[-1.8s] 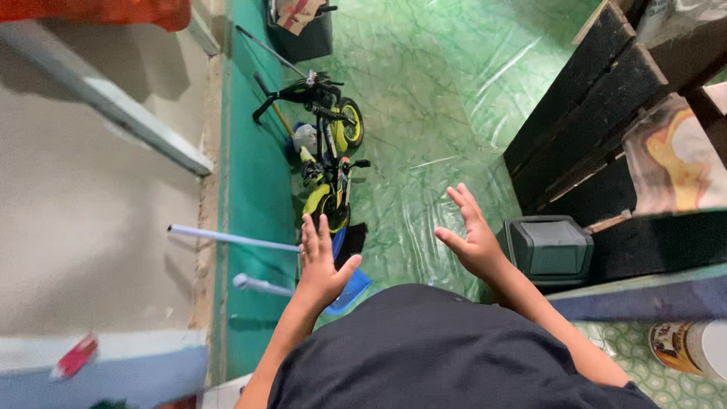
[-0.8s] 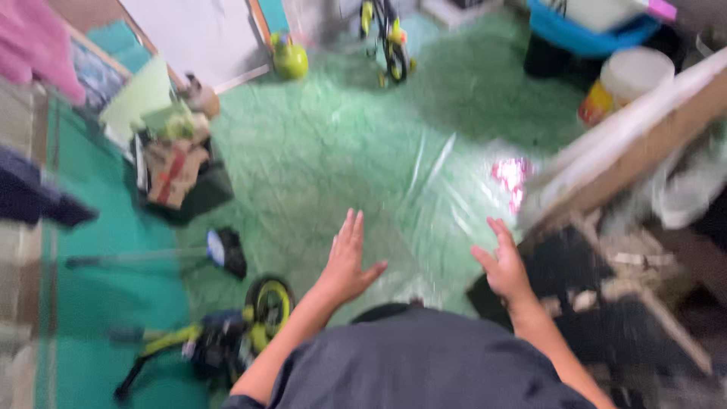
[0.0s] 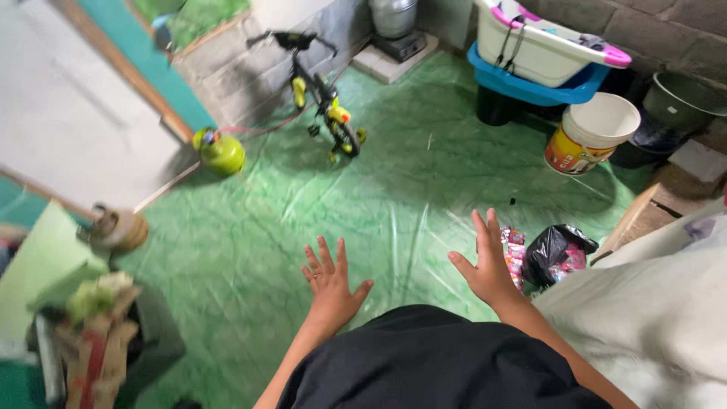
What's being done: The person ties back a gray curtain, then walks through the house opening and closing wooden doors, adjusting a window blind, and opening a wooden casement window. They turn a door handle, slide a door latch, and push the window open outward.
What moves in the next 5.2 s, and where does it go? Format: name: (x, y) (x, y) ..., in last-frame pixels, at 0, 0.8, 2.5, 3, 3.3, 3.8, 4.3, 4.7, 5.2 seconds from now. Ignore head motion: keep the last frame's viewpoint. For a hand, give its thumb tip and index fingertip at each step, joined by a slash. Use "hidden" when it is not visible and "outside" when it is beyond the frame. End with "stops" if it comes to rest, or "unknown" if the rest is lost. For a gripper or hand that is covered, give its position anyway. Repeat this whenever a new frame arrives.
left hand: (371, 285)/(338, 240) (492, 105)/(492, 63) outside outside outside outside outside outside outside
right hand: (450, 256)/(476, 213) (550, 109)/(575, 83) outside unknown

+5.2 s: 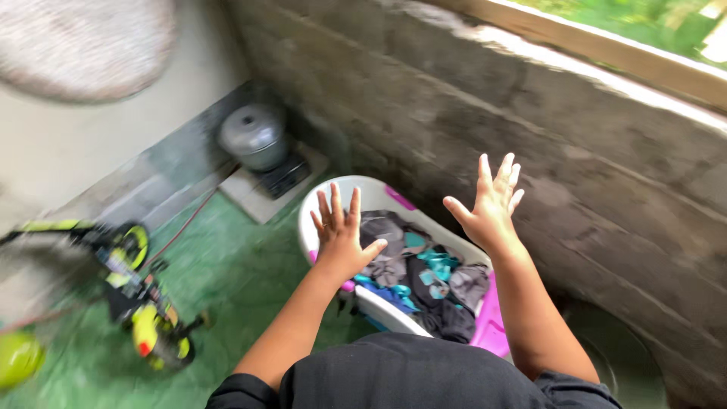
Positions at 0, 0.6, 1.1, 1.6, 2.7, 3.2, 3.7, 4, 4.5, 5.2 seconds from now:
left hand: (384, 246)/(354, 189) outside outside outside outside outside outside outside outside outside
right hand: (444, 203)/(484, 156) (127, 401)/(96, 342) outside outside outside unknown

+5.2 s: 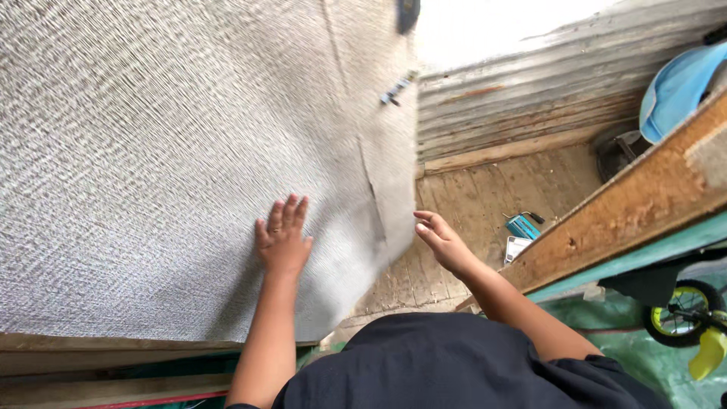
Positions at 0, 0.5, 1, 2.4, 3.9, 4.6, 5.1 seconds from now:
white textured door: (222, 170) (170, 209) (114, 223) (81, 379) outside (96, 304) (211, 189)
left hand: (309, 233)/(305, 198) (282, 277)/(239, 246) (302, 287)/(251, 267) (391, 296)/(351, 281) (234, 235)/(192, 209) (258, 190)/(238, 156) (358, 162)/(358, 122)
right hand: (420, 229)/(415, 215) (424, 241)/(419, 224) (418, 241)/(413, 221) (440, 401)/(336, 299) outside outside unknown

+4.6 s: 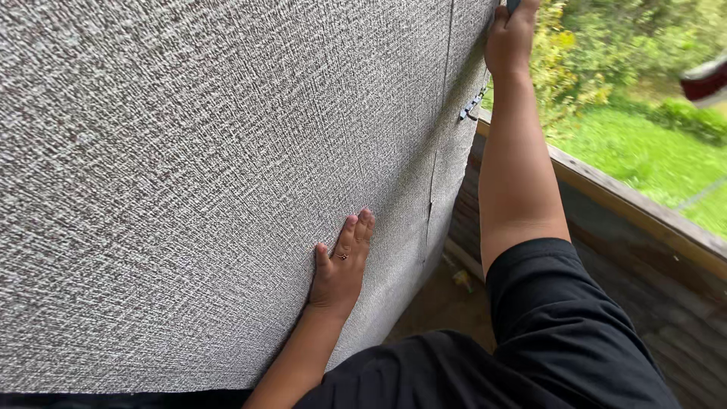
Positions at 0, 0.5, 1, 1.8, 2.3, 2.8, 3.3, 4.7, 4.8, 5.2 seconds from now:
white textured door: (244, 187) (353, 205) (420, 259) (505, 366) outside outside outside hidden hidden hidden
left hand: (361, 246)/(370, 215) (439, 328)/(468, 316) (476, 394)/outside outside outside outside outside unknown

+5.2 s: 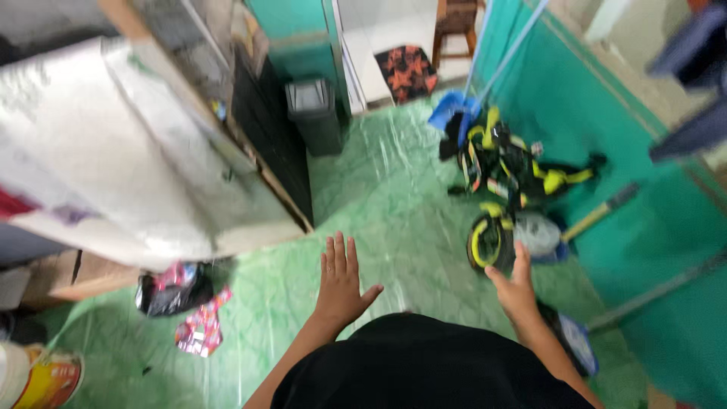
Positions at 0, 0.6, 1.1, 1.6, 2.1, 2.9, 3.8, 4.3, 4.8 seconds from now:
left hand: (381, 281)/(349, 232) (346, 161)/(316, 132) (393, 51)/(383, 16) outside outside outside outside outside outside
right hand: (487, 269)/(518, 241) (430, 125)/(445, 98) (474, 60)/(492, 52) outside outside outside outside outside outside

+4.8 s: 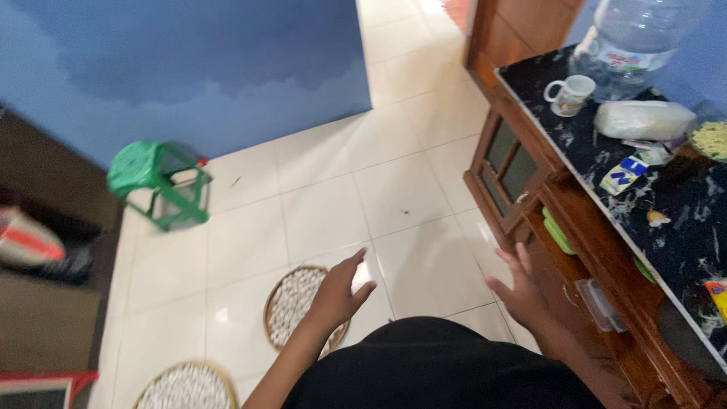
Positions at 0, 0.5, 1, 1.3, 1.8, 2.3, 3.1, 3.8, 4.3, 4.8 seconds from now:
brown wooden panel door: (523, 32) (523, 32) (523, 32) (523, 32) outside outside outside outside outside outside
left hand: (373, 287)/(361, 252) (445, 134)/(448, 112) (413, 42)/(412, 43) outside outside outside outside outside outside outside
right hand: (488, 280)/(501, 254) (503, 156)/(510, 147) (461, 54)/(467, 44) (519, 13)/outside (596, 8)/(601, 19) (605, 40)/(606, 43) outside outside outside outside

